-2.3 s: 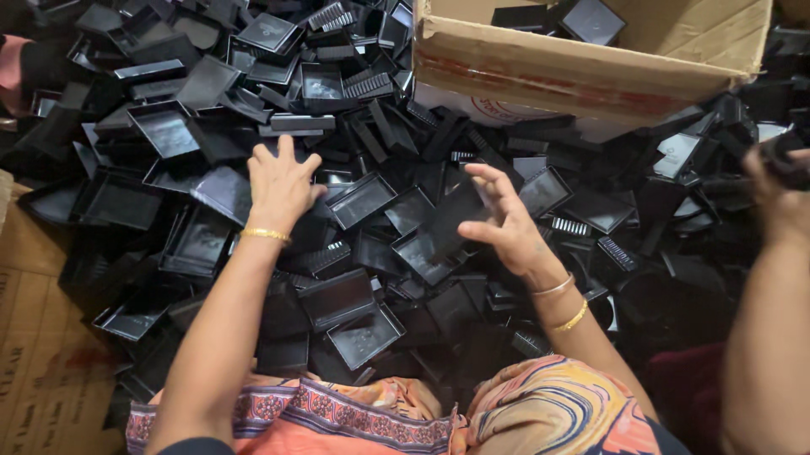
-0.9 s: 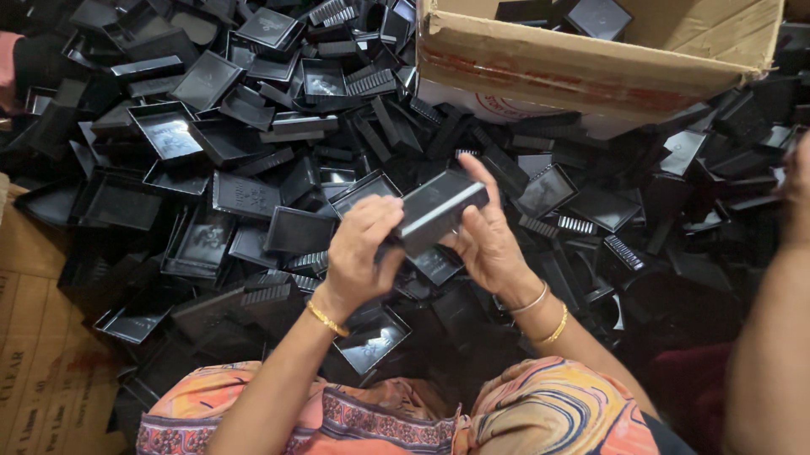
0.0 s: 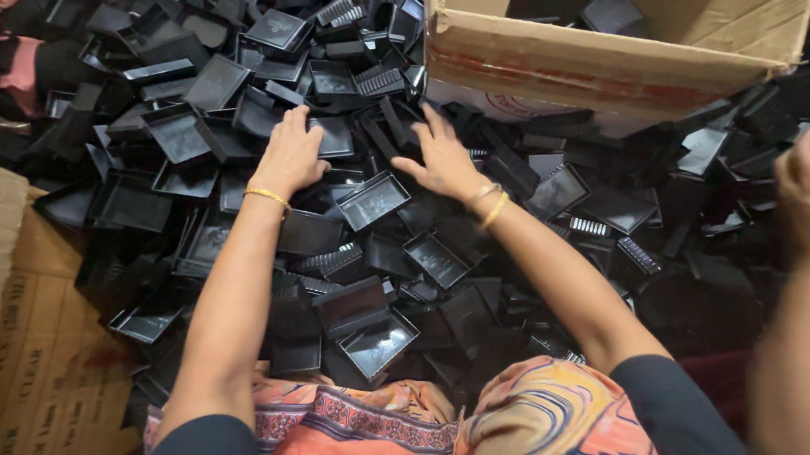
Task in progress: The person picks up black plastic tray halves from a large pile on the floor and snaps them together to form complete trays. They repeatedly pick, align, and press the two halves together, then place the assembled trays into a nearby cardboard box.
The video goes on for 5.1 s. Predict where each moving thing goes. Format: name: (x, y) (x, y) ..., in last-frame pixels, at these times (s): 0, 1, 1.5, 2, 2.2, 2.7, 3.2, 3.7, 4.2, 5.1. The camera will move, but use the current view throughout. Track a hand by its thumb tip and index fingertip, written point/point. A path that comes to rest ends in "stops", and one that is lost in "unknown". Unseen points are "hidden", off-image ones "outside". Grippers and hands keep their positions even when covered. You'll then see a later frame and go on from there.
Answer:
black plastic tray half: (324, 135) (401, 190) hidden hidden hidden hidden hidden hidden hidden hidden
black plastic tray half: (437, 136) (404, 206) hidden hidden hidden hidden hidden hidden hidden hidden
black plastic tray half: hidden (263, 126) (275, 110) (285, 175) (306, 199) (366, 228) (390, 207) (490, 110) outside outside
black plastic tray half: hidden hidden hidden (396, 151) (392, 185) (398, 218) (391, 198) hidden hidden hidden
black plastic tray half: hidden hidden hidden hidden hidden hidden hidden (345, 219) (315, 192) (404, 207)
black plastic tray half: hidden hidden hidden hidden hidden hidden hidden hidden (374, 241) (423, 210)
left hand: (331, 160)/(323, 130) (387, 229)/(377, 193) (312, 116)/(289, 95) (310, 188)/(284, 145) (332, 229)/(307, 161) (413, 267)/(359, 193) (381, 222)/(363, 186) (323, 177)/(323, 172) (344, 178)/(325, 158) (400, 253)/(411, 214)
right hand: (391, 158)/(409, 120) (428, 213)/(428, 154) (506, 42)/outside (412, 172)/(401, 139) (411, 208)/(388, 159) (410, 240)/(395, 170) (415, 214)/(419, 164) (428, 168)/(406, 146) (397, 274)/(393, 253) (419, 246)/(436, 155)

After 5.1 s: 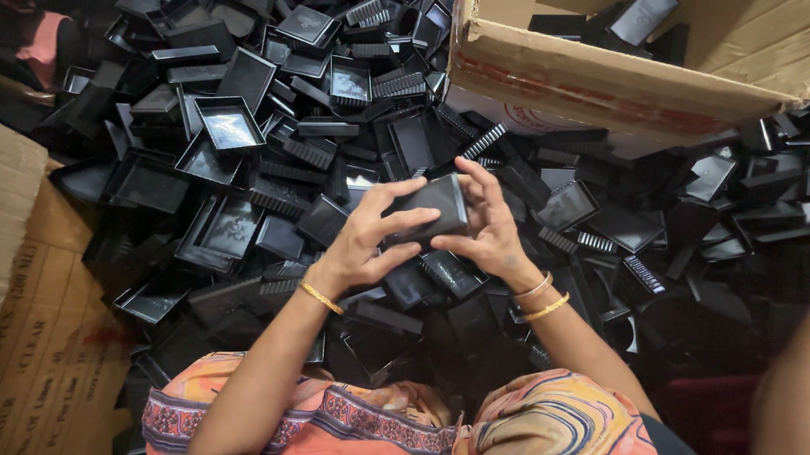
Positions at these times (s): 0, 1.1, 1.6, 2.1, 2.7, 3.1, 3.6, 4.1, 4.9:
black plastic tray half: hidden (357, 135) (360, 189) (420, 208) (428, 216) (429, 186) (678, 17) hidden hidden
black ribbed plastic tray half: hidden hidden (439, 185) (444, 198) (442, 211) (432, 177) (680, 22) hidden hidden
black plastic tray half: hidden hidden hidden hidden hidden hidden (321, 126) (337, 112) (433, 199)
left hand: (416, 253)/(432, 215) (384, 118)/(363, 102) (367, 206)/(356, 152) (445, 244)/(398, 167) (453, 240)/(429, 176) (425, 216)/(411, 174) (360, 137)/(345, 105) (365, 155)/(365, 109) (439, 253)/(435, 194)
right hand: (434, 248)/(459, 158) (458, 176)/(458, 145) (425, 209)/(451, 192) (469, 219)/(459, 184) (447, 242)/(446, 204) (468, 196)/(471, 149) (504, 157)/(530, 138) (437, 228)/(446, 206) (433, 244)/(467, 153)

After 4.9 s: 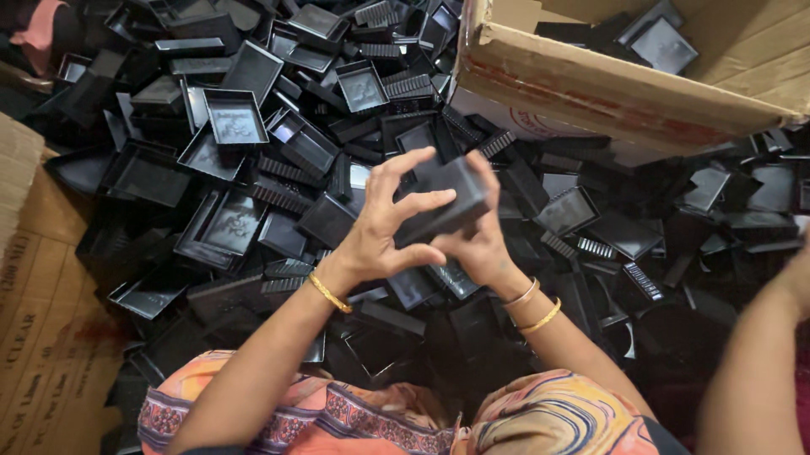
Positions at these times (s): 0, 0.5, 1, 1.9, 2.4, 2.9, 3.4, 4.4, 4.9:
black ribbed plastic tray half: hidden (495, 204) (485, 214) (557, 168) (516, 193) (509, 201) (509, 203) (516, 199) (462, 194)
black plastic tray half: hidden hidden hidden (449, 174) (507, 177) (491, 192) (490, 197) (476, 199) (442, 207)
left hand: (441, 253)/(440, 194) (408, 144)/(406, 113) (426, 160)/(436, 146) (467, 221)/(480, 159) (491, 210)/(472, 169) (485, 241)/(495, 194) (487, 246)/(487, 187) (477, 215)/(475, 171) (477, 222)/(459, 175)
right hand: (435, 244)/(471, 155) (578, 96)/(613, 78) (491, 235)/(492, 207) (568, 170)/(590, 139) (510, 222)/(538, 160) (503, 239)/(552, 144) (495, 243)/(541, 155) (513, 211)/(530, 193) (447, 270)/(483, 177)

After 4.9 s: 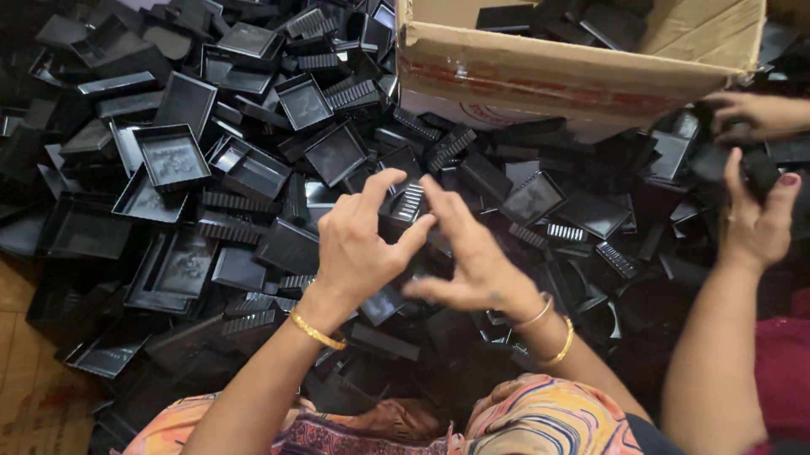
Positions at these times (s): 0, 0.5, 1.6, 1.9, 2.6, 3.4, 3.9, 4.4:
black ribbed plastic tray half: (408, 202) (449, 245) (448, 239) (446, 238) (437, 216) hidden hidden hidden
black plastic tray half: (392, 217) (406, 236) (412, 254) (409, 251) (437, 227) hidden hidden hidden
black plastic tray half: hidden hidden hidden hidden hidden (403, 207) (370, 200) (419, 232)
black plastic tray half: hidden hidden hidden hidden hidden (465, 171) (470, 169) (436, 193)
left hand: (432, 227)/(405, 181) (417, 271)/(417, 207) (442, 301)/(416, 215) (444, 306)/(419, 228) (413, 238)/(410, 192) (419, 221)/(406, 187) (372, 207)/(355, 167) (418, 271)/(421, 221)
right hand: (411, 280)/(431, 179) (429, 294)/(435, 204) (438, 299)/(452, 210) (432, 300)/(450, 224) (462, 222)/(467, 174) (474, 171)/(476, 153) (467, 181)/(477, 152) (468, 202)/(441, 175)

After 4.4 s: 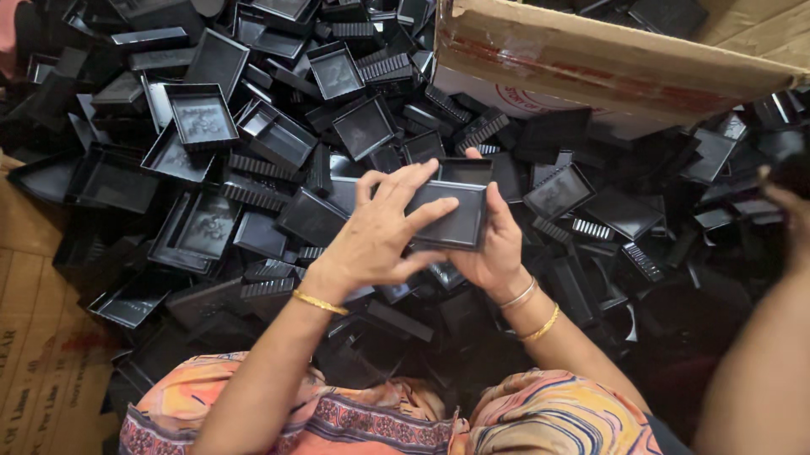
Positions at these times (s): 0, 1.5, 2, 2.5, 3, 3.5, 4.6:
black ribbed plastic tray half: hidden (363, 193) (381, 208) (395, 195) (403, 183) (460, 221) (450, 225)
black plastic tray half: hidden hidden hidden hidden (609, 176) (496, 195) (483, 210)
left hand: (438, 254)/(449, 203) (393, 195)/(378, 157) (416, 218)/(415, 193) (418, 234)/(391, 176) (419, 227)/(390, 165) (467, 261)/(447, 197) (464, 276)/(444, 209)
right hand: (495, 188)/(470, 158) (541, 144)/(558, 109) (528, 173)/(538, 152) (551, 201)/(559, 188) (591, 209)/(615, 153) (482, 231)/(500, 173) (466, 278)/(482, 166)

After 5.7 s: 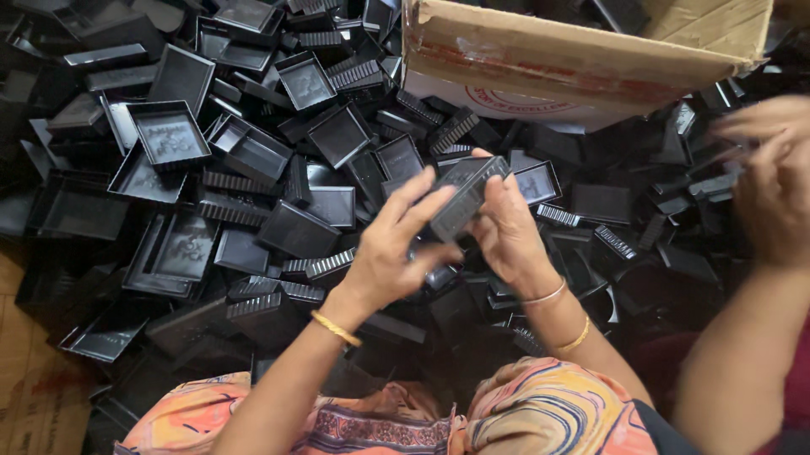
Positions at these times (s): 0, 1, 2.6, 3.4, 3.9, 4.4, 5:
black plastic tray half: hidden (391, 138) (466, 190) (532, 138) hidden hidden hidden
black ribbed plastic tray half: hidden (482, 148) (509, 185) (537, 132) hidden hidden hidden
black plastic tray half: hidden hidden hidden hidden (454, 169) (456, 171) (468, 194)
black plastic tray half: hidden hidden hidden hidden (518, 190) (534, 169) (504, 189)
left hand: (449, 254)/(438, 192) (390, 176)/(395, 135) (478, 230)/(483, 179) (457, 140)/(485, 107) (468, 171)/(466, 166) (480, 198)/(473, 188) (476, 227)/(483, 175)
right hand: (482, 194)/(473, 157) (492, 181)/(502, 145) (487, 235)/(513, 146) (544, 163)/(576, 136) (535, 209)/(529, 198) (544, 202)/(544, 179) (494, 230)/(504, 149)

